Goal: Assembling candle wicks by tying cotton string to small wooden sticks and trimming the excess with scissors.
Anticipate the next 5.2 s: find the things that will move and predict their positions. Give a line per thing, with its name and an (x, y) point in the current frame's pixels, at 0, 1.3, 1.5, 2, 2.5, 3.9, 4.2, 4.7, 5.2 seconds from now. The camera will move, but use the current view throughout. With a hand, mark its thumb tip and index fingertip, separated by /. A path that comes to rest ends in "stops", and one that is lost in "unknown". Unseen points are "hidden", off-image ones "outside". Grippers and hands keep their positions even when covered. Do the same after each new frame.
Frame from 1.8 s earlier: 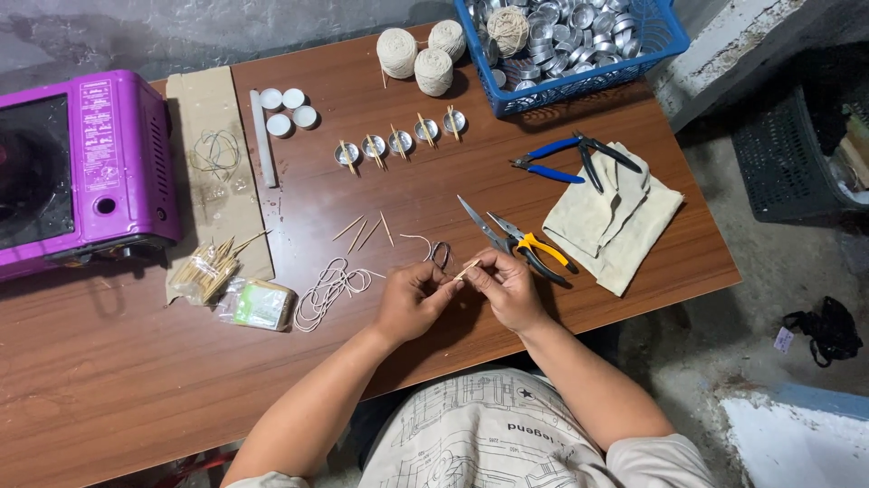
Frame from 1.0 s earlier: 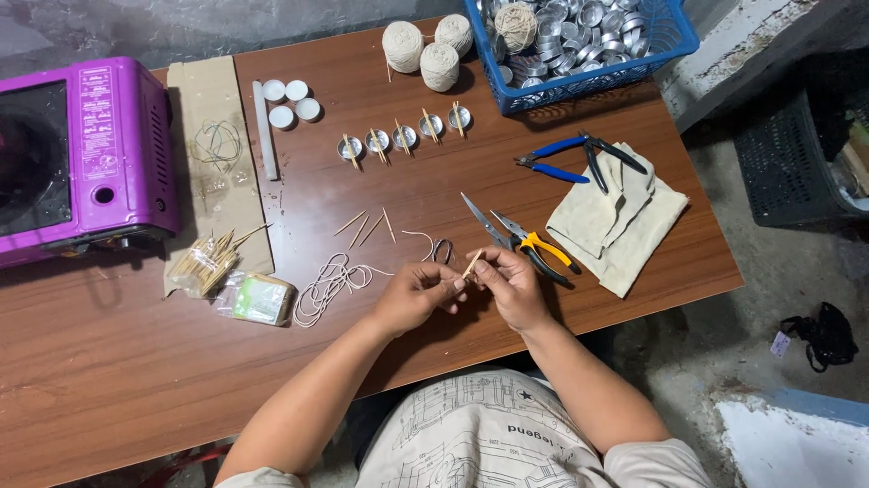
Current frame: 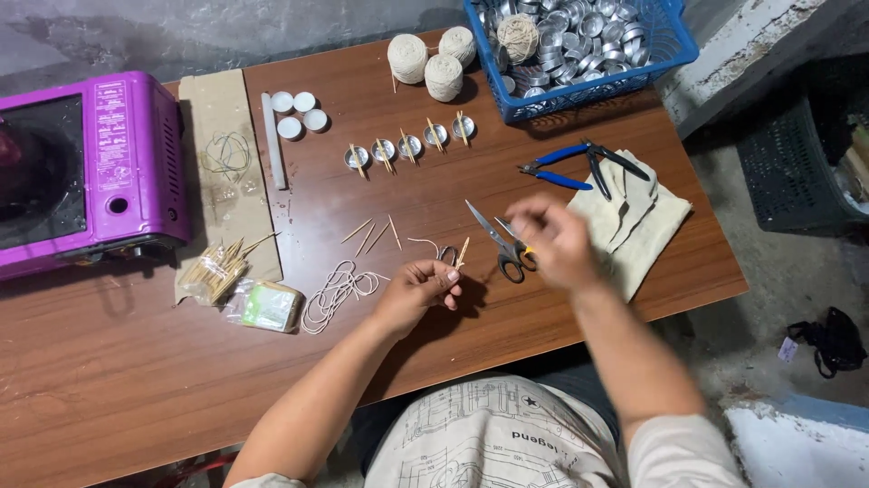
wooden stick pair with short wick: (462, 255) (463, 256) (464, 256) (460, 251) (458, 250) (440, 240) (445, 243) (450, 240) (476, 174)
small aluminium tealight cup: hidden (539, 28) (541, 33) (473, 162) (471, 163) (474, 175) stops
left hand: (457, 273)/(459, 279) (459, 279)/(462, 281) (459, 277)/(461, 281) (457, 270)/(458, 270) (455, 269)/(457, 271) (444, 254)/(449, 252) (446, 259)/(453, 256) (452, 263)/(456, 253) (452, 269)/(453, 270)
right hand: (513, 218)/(506, 209) (531, 40)/(539, 26) (527, 48)/(538, 21) (476, 173)/(476, 151) (467, 178)/(478, 146) (448, 279)/(443, 275) (447, 271)/(443, 270) (455, 262)/(452, 264) (487, 196)/(483, 203)

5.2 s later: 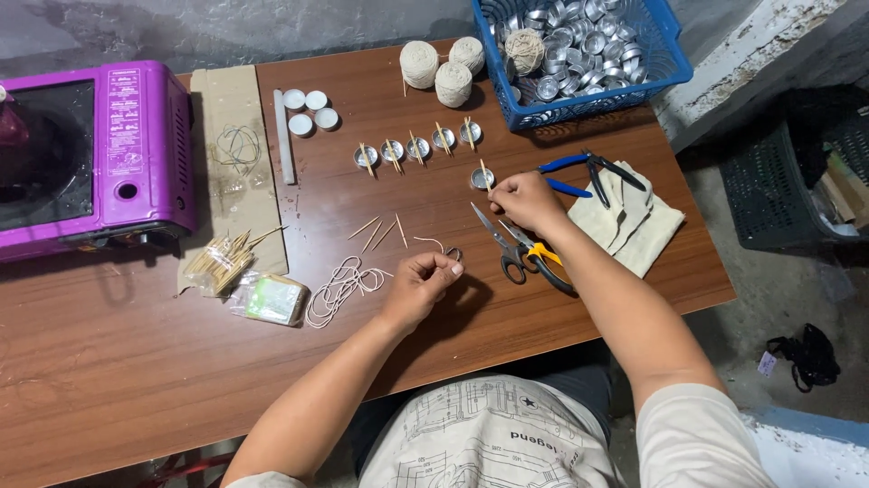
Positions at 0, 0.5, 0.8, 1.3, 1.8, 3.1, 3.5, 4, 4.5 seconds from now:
pair of thin wooden sticks: (368, 232) (368, 232) (368, 232) (368, 232) hidden (391, 215) (384, 215) (394, 217) (406, 223)
loose white cotton string: (338, 286) (338, 286) (338, 286) (337, 285) (319, 302) (319, 302) (318, 301) (319, 300) (325, 295)
left hand: (460, 267)/(460, 268) (460, 267)/(461, 268) (452, 256)/(452, 259) (420, 236)/(421, 243) (374, 216)/(374, 216) (395, 225)/(391, 207) (390, 222)/(386, 211) (399, 225)/(394, 214) (411, 236)/(406, 221)
right hand: (494, 198)/(489, 205) (494, 196)/(490, 202) (503, 198)/(499, 197) (447, 278)/(452, 233) (459, 267)/(465, 239) (468, 270)/(461, 266) (435, 291)/(434, 284) (440, 295)/(445, 293) (456, 293)/(449, 281)

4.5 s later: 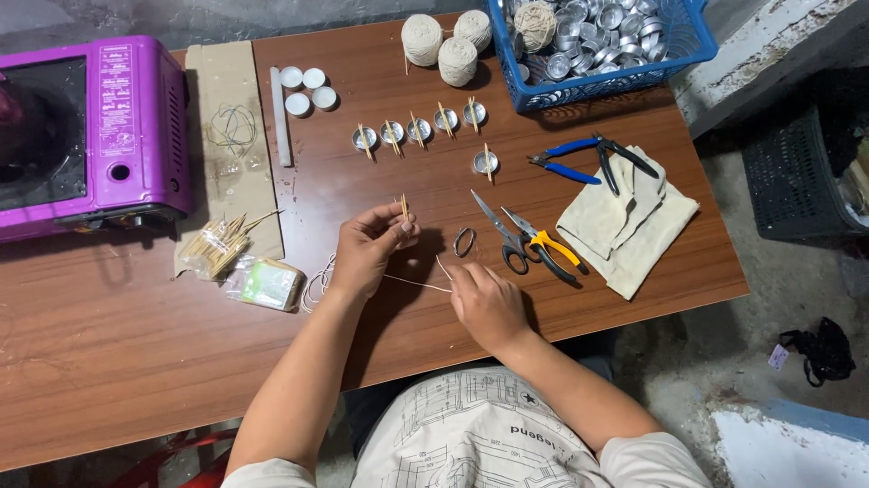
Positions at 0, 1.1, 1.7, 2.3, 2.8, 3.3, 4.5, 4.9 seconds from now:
pair of thin wooden sticks: (405, 210) (454, 258) (456, 265) (459, 259) (464, 261) stops
loose white cotton string: (320, 282) (336, 275) stops
left hand: (409, 224)/(405, 208) (452, 275)/(451, 261) (453, 280)/(457, 268) (452, 274)/(457, 260) (455, 277)/(458, 263) (463, 282)/(463, 267) (459, 273)/(459, 277) (460, 270)/(462, 274)
right hand: (455, 283)/(448, 271) (481, 263)/(482, 259) (471, 271)/(472, 271) (465, 274)/(470, 258) (470, 269)/(474, 254) (468, 266)/(462, 257) (464, 267)/(465, 259) (464, 268)/(460, 268)

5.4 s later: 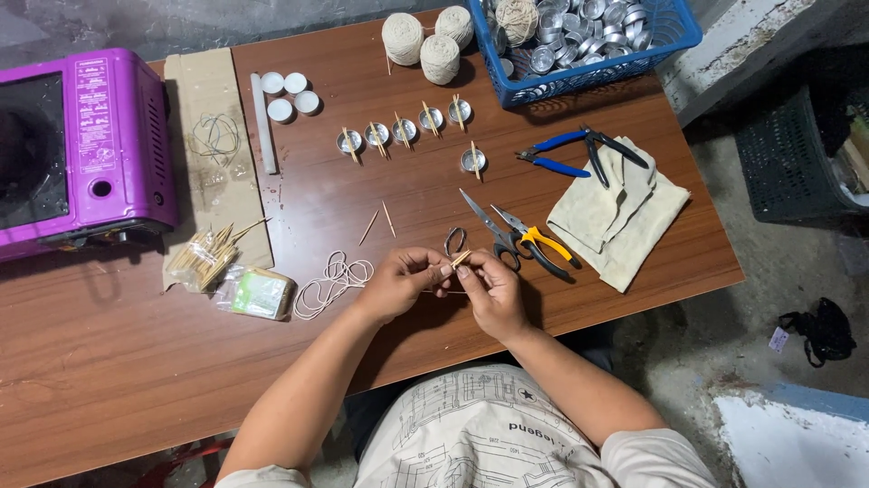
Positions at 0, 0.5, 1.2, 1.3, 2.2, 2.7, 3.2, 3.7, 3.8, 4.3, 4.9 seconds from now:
pair of thin wooden sticks: (459, 260) (460, 263) (461, 264) (462, 264) (463, 277) (466, 271) (463, 262) (457, 257) (455, 256) (448, 254) (434, 247)
black-handled scissors: (494, 232) (494, 232) (494, 232) (494, 232) (494, 232) (494, 232) (494, 232) (497, 231) (498, 230) (503, 240) (477, 302)
left hand: (451, 266)/(453, 268) (452, 270)/(453, 274) (453, 273)/(454, 278) (453, 272)/(454, 277) (459, 279)/(458, 288) (461, 282)/(461, 278) (453, 273)/(455, 281) (450, 268)/(451, 274) (449, 268)/(452, 273) (441, 265)/(444, 268) (432, 257)/(436, 262)
right hand: (458, 267)/(452, 263) (457, 268)/(450, 271) (455, 267)/(450, 271) (463, 266)/(454, 251) (468, 270)/(459, 275) (467, 265)/(461, 273) (475, 266)/(468, 257) (512, 254)/(509, 235) (513, 255)/(511, 234) (522, 264)/(526, 237) (495, 343)/(464, 309)

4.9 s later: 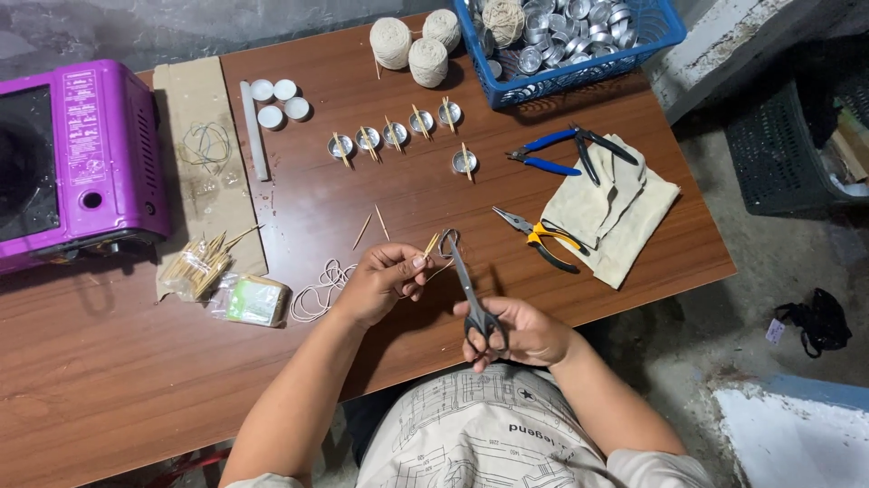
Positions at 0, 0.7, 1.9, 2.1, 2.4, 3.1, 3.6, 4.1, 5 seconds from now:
pair of thin wooden sticks: (428, 248) (426, 247) (421, 242) (413, 232) (410, 229) (403, 223) (403, 222) (400, 224) (416, 233)
black-handled scissors: (471, 301) (464, 304) (485, 283) (513, 261) (514, 259) (503, 251) hidden hidden hidden
small dark wire coil: (448, 243) (448, 243) (448, 243) (448, 243) (448, 243) (448, 243) (448, 238) (440, 222) (421, 227)
left hand: (425, 258)/(430, 263) (422, 257)/(426, 263) (416, 255)/(421, 256) (414, 244)/(419, 245) (412, 242)/(417, 242) (406, 236)/(411, 237) (406, 236)/(410, 237) (403, 234)/(409, 236) (416, 244)/(422, 248)
right hand: (491, 342)/(459, 308) (488, 337)/(455, 328) (480, 313)/(473, 289) (517, 292)/(522, 266) (524, 287)/(525, 266) (523, 280)/(518, 267) (447, 238)/(442, 217) (453, 216)/(451, 210) (439, 236)/(439, 215)

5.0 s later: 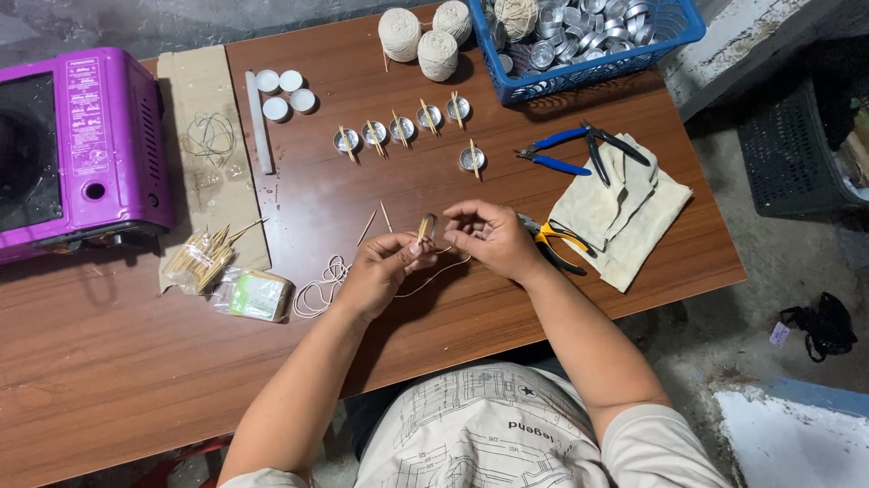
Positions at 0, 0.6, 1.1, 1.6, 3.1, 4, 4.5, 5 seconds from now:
pair of thin wooden sticks: (422, 232) (407, 223) (411, 225) (420, 229) (414, 224) (423, 232) (430, 235) (444, 246)
small dark wire coil: (428, 226) (414, 219) (417, 218) (423, 224) (427, 224) (443, 233) (446, 231) (449, 230)
left hand: (423, 243)/(429, 247) (409, 234)/(415, 236) (413, 235)/(418, 238) (424, 240)/(428, 244) (415, 236)/(419, 239) (420, 242)/(422, 239) (428, 244)/(430, 244) (438, 252)/(442, 251)
right hand: (446, 236)/(446, 214) (472, 213)/(463, 201) (467, 219)/(468, 202) (498, 205)/(490, 218) (485, 218)/(478, 230) (464, 222)/(462, 227) (437, 243)/(440, 237) (443, 247)/(456, 247)

